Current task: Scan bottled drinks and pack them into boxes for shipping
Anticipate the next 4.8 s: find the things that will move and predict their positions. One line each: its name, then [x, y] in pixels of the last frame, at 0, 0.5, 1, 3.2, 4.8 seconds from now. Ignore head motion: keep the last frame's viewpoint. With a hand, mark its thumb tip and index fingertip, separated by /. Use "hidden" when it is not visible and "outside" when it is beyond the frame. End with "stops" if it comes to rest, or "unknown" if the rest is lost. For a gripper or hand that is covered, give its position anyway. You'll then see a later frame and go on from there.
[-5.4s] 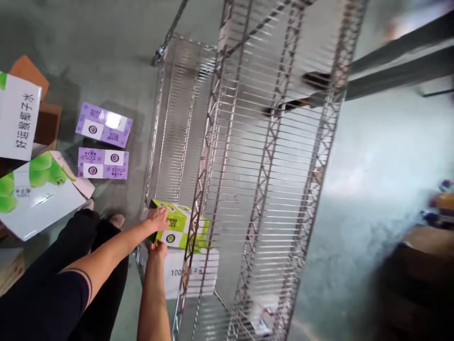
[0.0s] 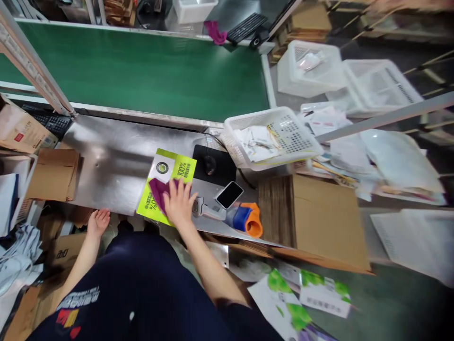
green and white drink carton: [168, 187] [165, 190] [162, 182] [158, 157] [158, 164]
purple cloth: [162, 193] [187, 163] [167, 207] [263, 176] [263, 176]
gray barcode scanner: [207, 209] [207, 209] [207, 209] [174, 219] [196, 200]
left hand: [99, 212]/[103, 208] [131, 188]/[132, 186] [143, 189]/[138, 184] unknown
right hand: [164, 193]/[168, 181] [175, 155]/[182, 145] [166, 209]/[173, 194] [166, 222]/[172, 218] [165, 131]/[166, 136]

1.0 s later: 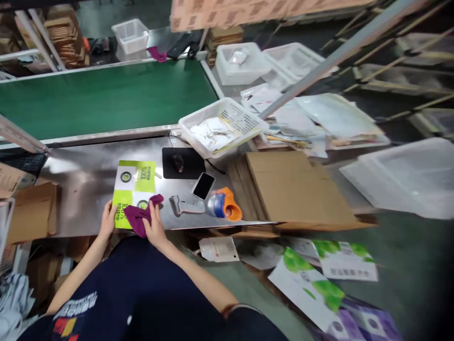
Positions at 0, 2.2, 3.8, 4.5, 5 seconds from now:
green and white drink carton: [134, 192] [129, 171] [127, 177] [123, 168] [128, 167]
purple cloth: [141, 215] [220, 164] stops
gray barcode scanner: [184, 207] [151, 225] [167, 200] stops
right hand: [143, 217]/[148, 201] [149, 230]/[155, 225] [125, 147]/[129, 150] [125, 174]/[124, 175] [127, 190]/[130, 189]

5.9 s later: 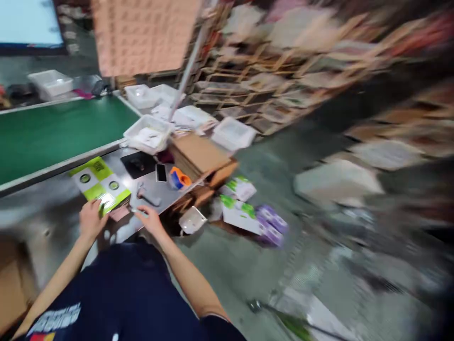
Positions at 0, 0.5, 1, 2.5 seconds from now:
green and white drink carton: [100, 186] [101, 186] [102, 187] [94, 195]
small silver utility knife: [140, 211] [123, 213] [119, 214] [120, 164]
left hand: [106, 210]/[101, 201] [106, 211]/[98, 206] [105, 212]/[100, 206] [85, 226]/[78, 213]
right hand: [135, 213]/[133, 210] [121, 214]/[120, 213] [119, 214]/[116, 214] [117, 163]/[118, 167]

